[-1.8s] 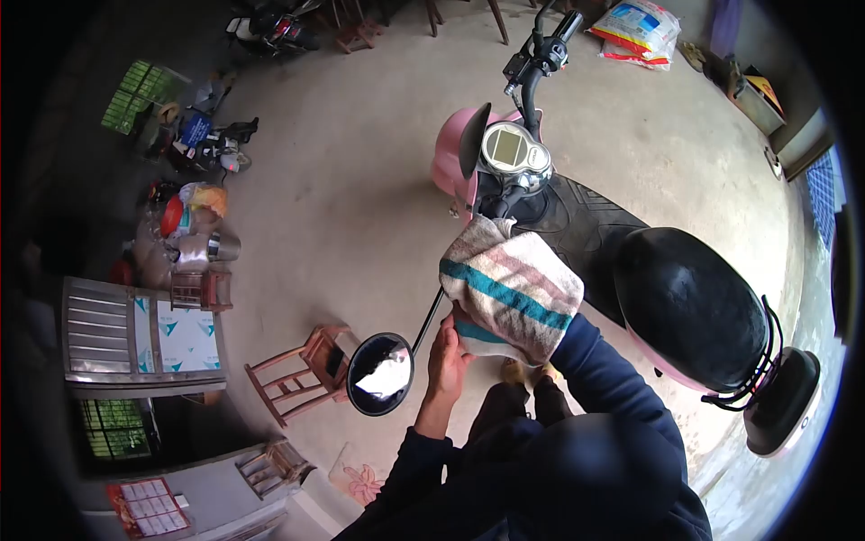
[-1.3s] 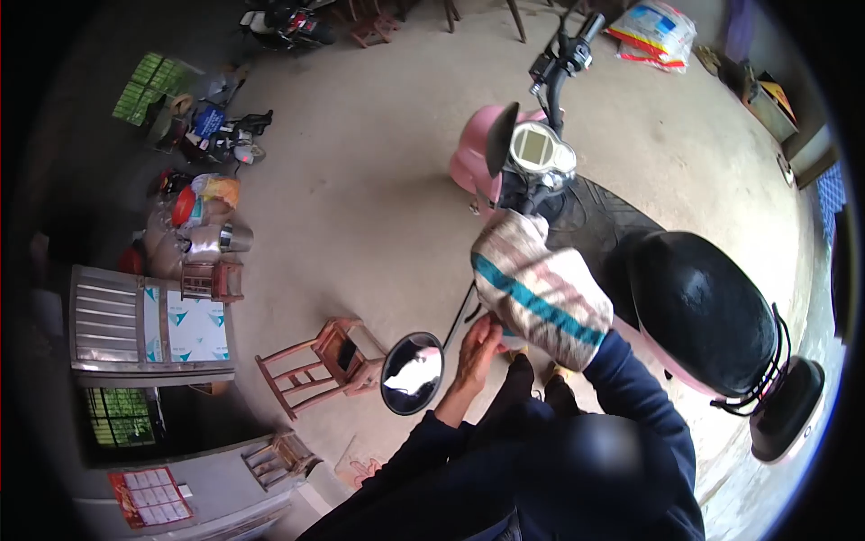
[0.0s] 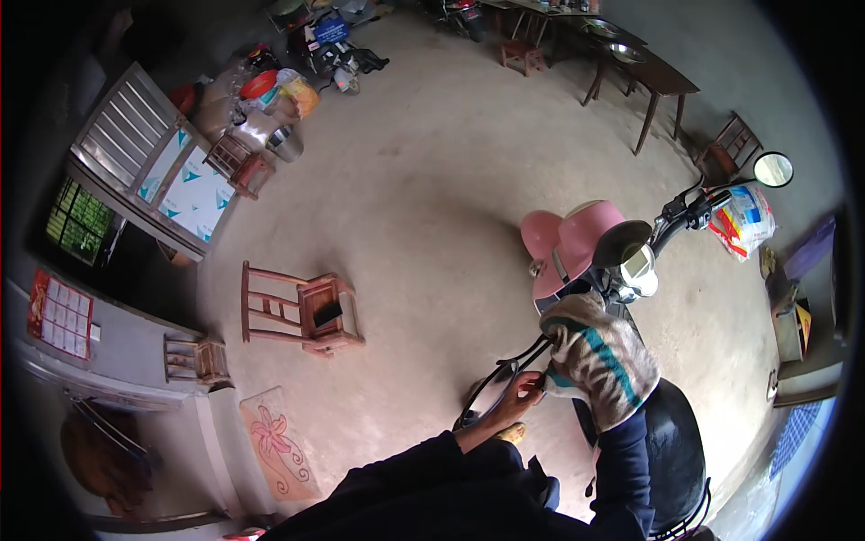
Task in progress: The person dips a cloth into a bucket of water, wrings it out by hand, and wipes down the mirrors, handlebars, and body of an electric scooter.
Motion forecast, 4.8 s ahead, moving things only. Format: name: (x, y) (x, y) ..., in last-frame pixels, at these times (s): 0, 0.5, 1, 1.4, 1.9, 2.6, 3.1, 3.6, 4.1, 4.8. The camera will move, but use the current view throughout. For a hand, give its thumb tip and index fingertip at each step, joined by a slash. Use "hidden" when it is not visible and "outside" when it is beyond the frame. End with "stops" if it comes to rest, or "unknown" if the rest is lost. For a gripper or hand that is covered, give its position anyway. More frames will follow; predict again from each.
striped cloth with teal band: (599, 358) (592, 360) (644, 390) (578, 381) (576, 384) (583, 378) (568, 415) (578, 399) (592, 388) (607, 388)
right hand: (573, 362)/(572, 343) (569, 340)/(568, 322) (637, 385)/(642, 377) (568, 346)/(575, 340) (566, 353)/(573, 349) (558, 374)/(574, 352) (556, 391)/(562, 382) (560, 377)/(572, 370) (579, 362)/(587, 364) (588, 379)/(597, 372)

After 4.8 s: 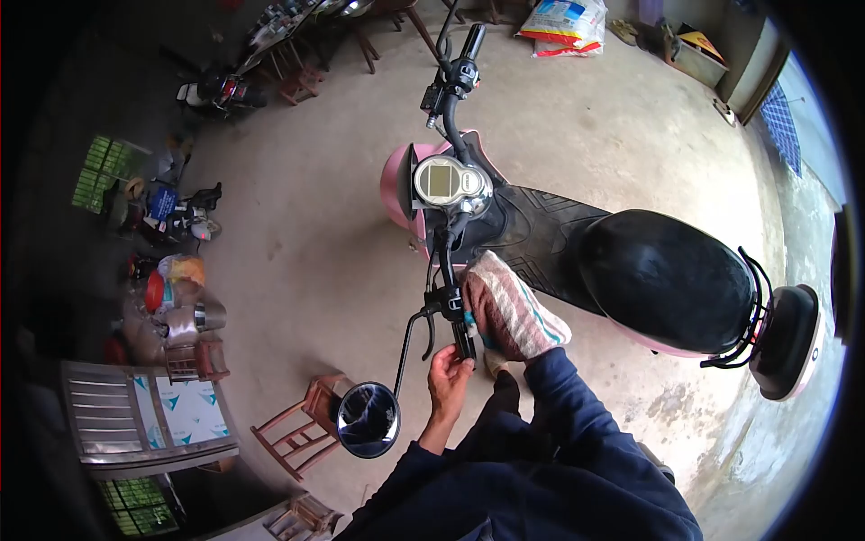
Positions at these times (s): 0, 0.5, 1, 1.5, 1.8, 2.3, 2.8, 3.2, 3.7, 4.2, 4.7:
striped cloth with teal band: (511, 307) (507, 344) (509, 338) (510, 294) (513, 291) (504, 350) (499, 349) (500, 351) (504, 344) (491, 370) (487, 382)
left hand: (470, 361)/(454, 346) (469, 360)/(454, 344) (469, 361)/(455, 347) (470, 361)/(455, 346) (473, 361)/(458, 346) (461, 370)/(453, 360) (465, 397)/(463, 391) (466, 386)/(464, 380) (459, 404)/(459, 399) (450, 394)/(453, 389) (447, 394)/(453, 388)
right hand: (483, 316)/(486, 303) (479, 333)/(479, 323) (477, 330)/(481, 320) (483, 299)/(479, 284) (476, 295)/(468, 276) (461, 344)/(458, 322) (453, 331)/(454, 331) (470, 346)/(472, 331) (471, 352)/(468, 320) (462, 363)/(469, 339) (445, 376)/(465, 345)

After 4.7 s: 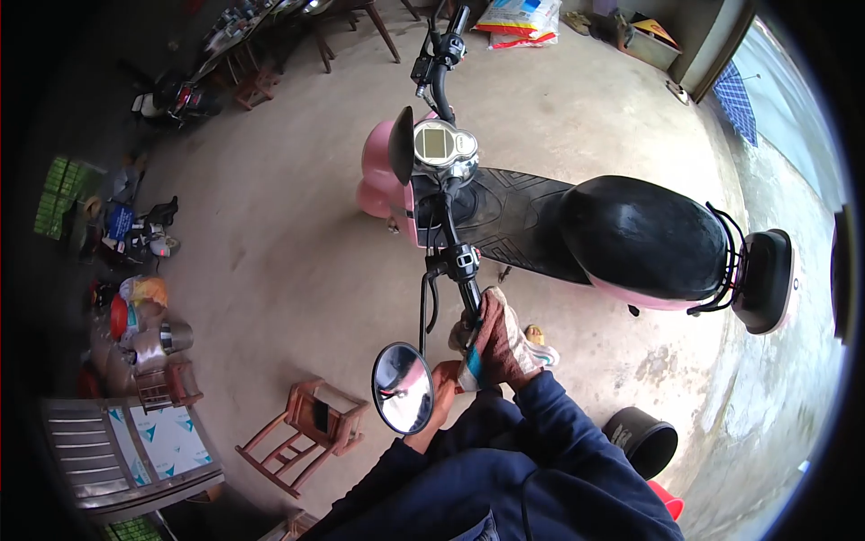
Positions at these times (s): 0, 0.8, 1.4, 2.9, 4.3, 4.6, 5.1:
striped cloth with teal band: (501, 342) (506, 312) (519, 345) (509, 348) (463, 394) (408, 313) (439, 341)
left hand: (454, 369)/(458, 363) (482, 374)/(487, 373) (487, 377)/(491, 374) (492, 370)/(497, 366) (471, 378)/(466, 371) (463, 316)/(457, 308) (435, 389)/(437, 383)
right hand: (458, 342)/(471, 309) (483, 311)/(483, 299) (496, 347)/(499, 334) (487, 336)/(495, 321) (520, 424)/(510, 411) (563, 388)/(559, 372) (549, 363)/(547, 346)

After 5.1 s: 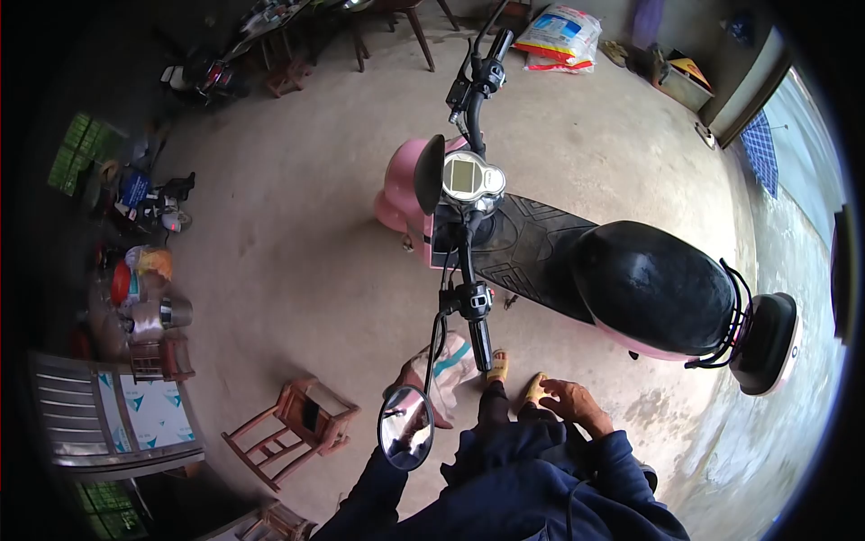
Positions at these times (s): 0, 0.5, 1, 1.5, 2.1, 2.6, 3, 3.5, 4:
striped cloth with teal band: (439, 369) (412, 272) (451, 253) (454, 240) (435, 242) (456, 238) (454, 241) (472, 237) (471, 265)
left hand: (429, 415)/(431, 409) (438, 260)/(447, 252) (496, 249)/(495, 231) (461, 220)/(466, 215) (457, 241)/(458, 236) (459, 211)/(472, 210) (469, 210)/(487, 220) (501, 255)/(485, 219) (490, 281)/(469, 233)
right hand: (543, 404)/(544, 386) (561, 402)/(562, 386) (609, 363)/(609, 353) (613, 350)/(613, 340) (608, 341)/(606, 333) (609, 339)/(607, 332) (592, 330)/(587, 319) (515, 310)/(506, 293) (518, 265)/(503, 257)

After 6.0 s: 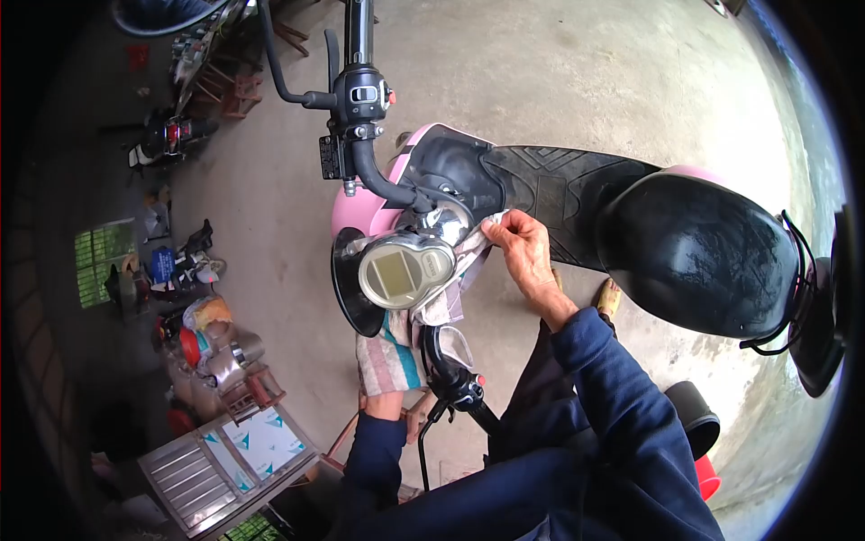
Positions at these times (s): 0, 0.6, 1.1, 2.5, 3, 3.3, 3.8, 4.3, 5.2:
striped cloth with teal band: (399, 338) (405, 341) (401, 350) (462, 414) (468, 420) (463, 421) (465, 411) (478, 406) (466, 339)
left hand: (372, 307)/(386, 286) (426, 334)/(420, 307) (407, 359)/(398, 339) (495, 415)/(510, 383) (495, 434)/(518, 401) (475, 419)/(499, 385) (468, 423)/(486, 393) (486, 418)/(499, 387) (471, 368)/(466, 321)
right hand: (488, 225)/(498, 241) (526, 237)/(532, 253) (516, 247)/(524, 260) (501, 272)/(489, 279) (462, 299)/(453, 292) (447, 302)/(441, 291) (450, 306)/(441, 294) (481, 302)/(474, 292) (467, 212)/(454, 183)

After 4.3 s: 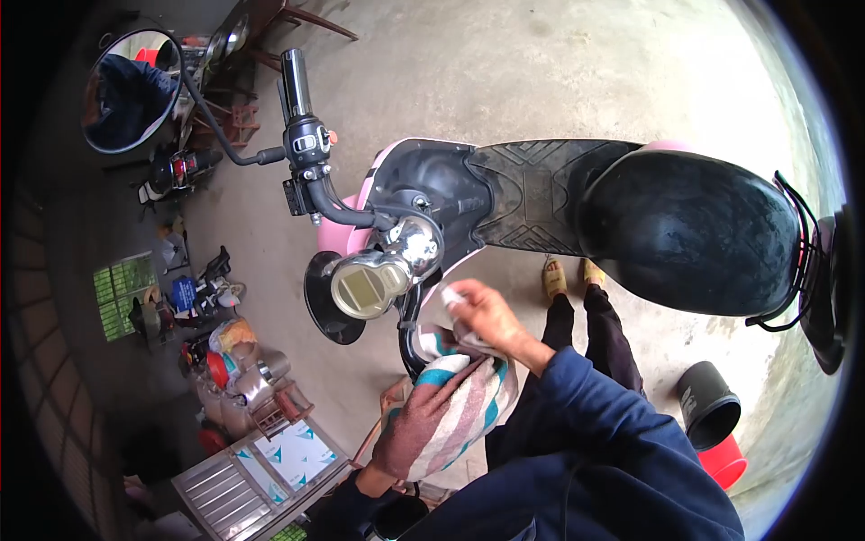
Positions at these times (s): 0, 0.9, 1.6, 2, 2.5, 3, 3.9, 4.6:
striped cloth with teal band: (449, 403) (433, 342) (429, 338) (439, 359) (451, 353) (441, 338) (436, 353) (432, 360)
left hand: (451, 414)/(465, 385) (435, 368)/(428, 325) (434, 361)/(429, 317) (446, 367)/(447, 330) (452, 356)/(455, 314) (432, 335)/(429, 295) (435, 357)/(430, 321) (418, 399)/(409, 368)
right hand: (451, 305)/(444, 297) (430, 223)/(415, 197) (411, 219)/(393, 196) (399, 221)/(383, 205) (401, 219)/(382, 200) (398, 207)/(392, 186) (403, 238)/(383, 219) (421, 240)/(396, 221)

